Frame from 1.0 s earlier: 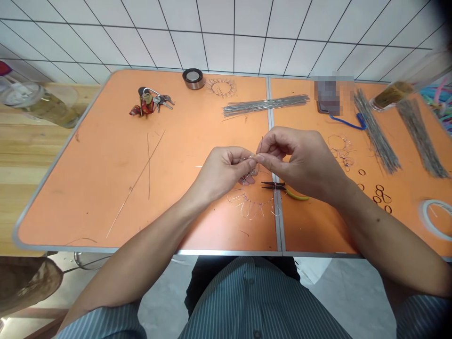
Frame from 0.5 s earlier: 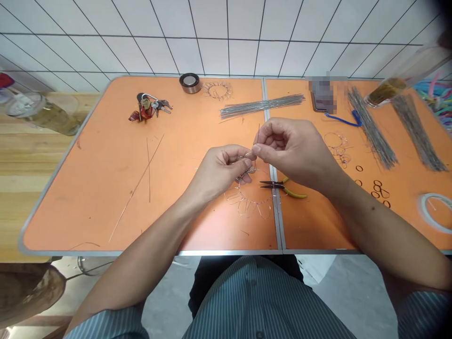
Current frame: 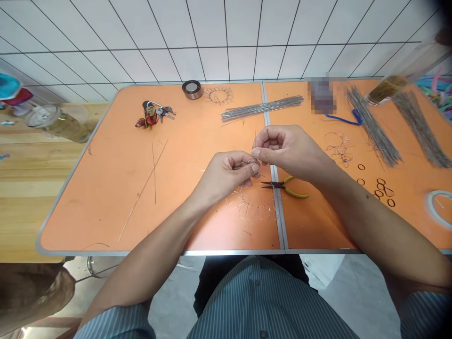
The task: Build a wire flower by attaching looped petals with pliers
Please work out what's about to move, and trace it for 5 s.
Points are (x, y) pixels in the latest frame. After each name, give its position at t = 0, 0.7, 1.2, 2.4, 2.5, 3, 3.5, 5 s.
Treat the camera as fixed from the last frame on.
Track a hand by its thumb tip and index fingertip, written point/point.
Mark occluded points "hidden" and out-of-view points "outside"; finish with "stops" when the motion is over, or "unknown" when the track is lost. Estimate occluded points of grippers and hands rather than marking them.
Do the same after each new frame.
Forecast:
looped wire flower ring: (254, 189) (249, 193) (251, 195) (244, 186) (245, 186) (249, 190) stops
left hand: (262, 165)/(258, 170) (258, 169)/(255, 174) (258, 169)/(254, 174) (257, 161)/(250, 164) (255, 162)/(250, 165) (260, 167)/(252, 170) (260, 159)/(250, 162) (259, 157)/(252, 162)
right hand: (254, 156)/(257, 154) (267, 151)/(254, 157) (259, 149)/(266, 165) (256, 153)/(256, 157) (256, 156)/(258, 159) (258, 169)/(260, 163) (250, 166)/(257, 163) (249, 164)/(256, 162)

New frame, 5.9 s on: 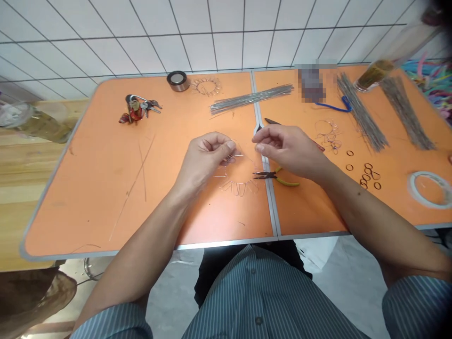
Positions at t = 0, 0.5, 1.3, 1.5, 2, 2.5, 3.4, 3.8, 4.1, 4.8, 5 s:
yellow-handled pliers: (275, 175) (278, 179) (268, 140) (270, 145) (264, 149) (259, 152) (262, 154) (260, 154) stops
left hand: (244, 140)/(234, 150) (235, 139)/(230, 143) (234, 138)/(226, 143) (234, 140)/(224, 143) (237, 139)/(228, 143) (238, 140)/(232, 144) (239, 141)/(234, 146) (239, 141)/(235, 147) (239, 143)/(236, 148) (240, 144)/(239, 150) (240, 145)/(239, 150)
right hand: (255, 152)/(256, 150) (282, 185)/(281, 177) (260, 145)/(255, 137) (260, 150)/(254, 146) (250, 155)/(249, 155) (247, 156)/(251, 161) (258, 154)/(268, 156) (256, 155)/(269, 157) (257, 156)/(268, 156) (255, 159)/(270, 160) (255, 159)/(271, 162)

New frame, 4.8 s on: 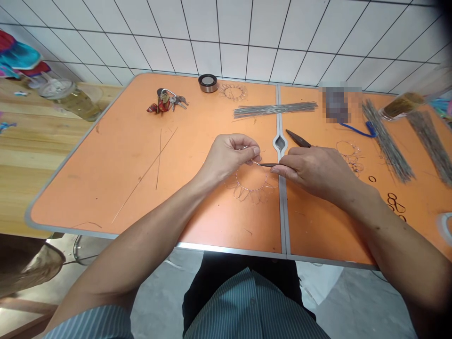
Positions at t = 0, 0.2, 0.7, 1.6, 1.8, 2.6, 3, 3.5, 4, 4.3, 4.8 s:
looped wire flower ring: (251, 180) (252, 180) (254, 180) (258, 172) (259, 172) (258, 175) (256, 178) (252, 180) (253, 181) (253, 180) (260, 184)
yellow-handled pliers: (279, 166) (279, 166) (279, 167) (281, 158) (282, 160) (292, 154) (287, 161) (283, 163) (283, 164) (283, 163) (287, 167)
left hand: (263, 149)/(260, 154) (263, 149)/(260, 154) (266, 151)/(261, 156) (267, 143)/(258, 145) (270, 149)/(262, 149) (272, 145)/(259, 147) (266, 147)/(257, 150) (262, 153)/(257, 153) (261, 153)/(257, 154) (262, 152)/(256, 153) (269, 156)/(257, 156)
right hand: (272, 167)/(286, 171) (273, 167)/(288, 173) (271, 167)/(300, 179) (271, 163)/(277, 168) (272, 163)/(279, 171) (281, 155)/(288, 167) (281, 163)/(291, 164) (277, 169)/(292, 166) (274, 168)/(292, 168) (274, 170)/(288, 163) (284, 166)/(298, 162)

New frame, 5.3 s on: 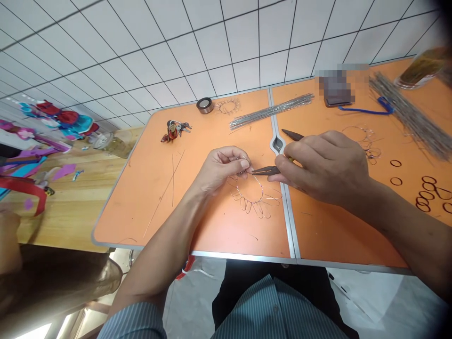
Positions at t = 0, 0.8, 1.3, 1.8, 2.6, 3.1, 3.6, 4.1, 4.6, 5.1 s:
looped wire flower ring: (251, 191) (247, 189) (245, 190) (245, 189) (244, 190) (243, 191) (244, 191) (246, 181) (250, 180) (247, 185)
left hand: (256, 164)/(247, 165) (254, 165)/(248, 165) (252, 164)/(248, 165) (251, 164)/(247, 166) (250, 165)/(247, 167) (250, 167)/(247, 167) (250, 167)/(247, 167) (247, 155)/(243, 158) (247, 153)/(243, 156) (249, 159)/(245, 161)
right hand: (273, 170)/(287, 165) (267, 178)/(289, 166) (266, 178)/(289, 166) (267, 176)/(287, 167) (268, 176)/(285, 165) (264, 176)/(284, 166) (267, 176)/(286, 170) (266, 178)/(287, 165) (264, 182)/(285, 167) (271, 172)/(284, 160)

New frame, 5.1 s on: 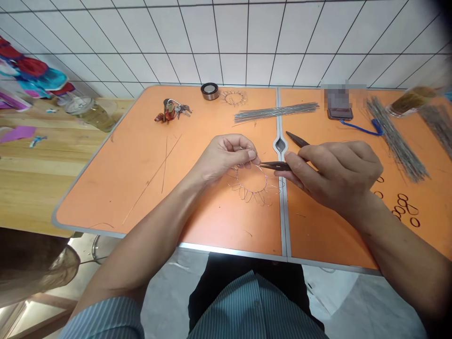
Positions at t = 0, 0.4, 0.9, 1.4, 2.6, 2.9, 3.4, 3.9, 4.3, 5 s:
looped wire flower ring: (251, 181) (249, 184) (248, 185) (249, 183) (252, 176) (252, 172) (259, 175) (255, 180) (253, 183) (254, 190)
yellow-handled pliers: (284, 167) (281, 168) (280, 170) (280, 168) (282, 164) (290, 158) (287, 161) (284, 161) (280, 164) (273, 167)
left hand: (259, 155)/(253, 156) (259, 158)/(254, 160) (258, 158)/(253, 160) (258, 156)/(253, 158) (257, 153)/(255, 156) (257, 144)/(251, 148) (264, 148)/(256, 152) (261, 153)/(254, 154) (259, 156)/(254, 156) (264, 167)/(264, 165)
right hand: (277, 171)/(291, 162) (271, 175)/(287, 163) (275, 176)/(285, 166) (269, 175)/(291, 168) (271, 163)/(285, 170) (274, 164)/(278, 164) (275, 165)/(279, 172) (271, 166)/(275, 173) (268, 169)/(271, 175) (260, 173)/(266, 179)

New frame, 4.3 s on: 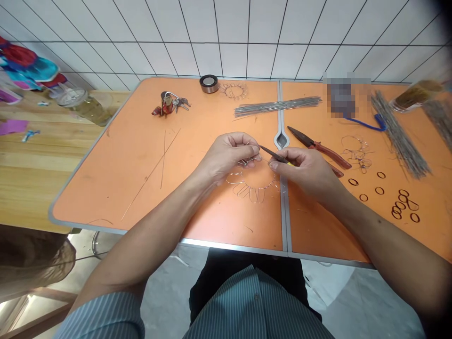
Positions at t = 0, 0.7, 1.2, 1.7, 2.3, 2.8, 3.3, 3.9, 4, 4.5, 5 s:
looped wire flower ring: (255, 178) (255, 185) (258, 182) (257, 185) (261, 188) (264, 186) (266, 186) (270, 186) (270, 186) (272, 183) (273, 188)
yellow-handled pliers: (282, 159) (276, 162) (282, 157) (281, 157) (282, 156) (284, 153) (285, 152) (289, 150) (292, 149) (294, 149) (290, 152)
left hand: (261, 151)/(256, 151) (266, 163)/(266, 160) (272, 166)/(268, 162) (272, 158)/(261, 168) (274, 168)/(272, 166) (268, 175)/(274, 160) (268, 172)/(273, 155) (272, 170)/(276, 151) (274, 170)/(278, 152) (283, 165)/(277, 158) (286, 159)/(270, 167)
right hand: (270, 164)/(273, 170) (262, 168)/(268, 174) (268, 161)/(271, 168) (267, 159)/(274, 169) (269, 161)/(276, 169) (273, 157)/(277, 166) (274, 160)/(279, 165) (274, 157)/(280, 164) (274, 156)/(280, 163) (276, 153)/(283, 162) (272, 156)/(279, 165)

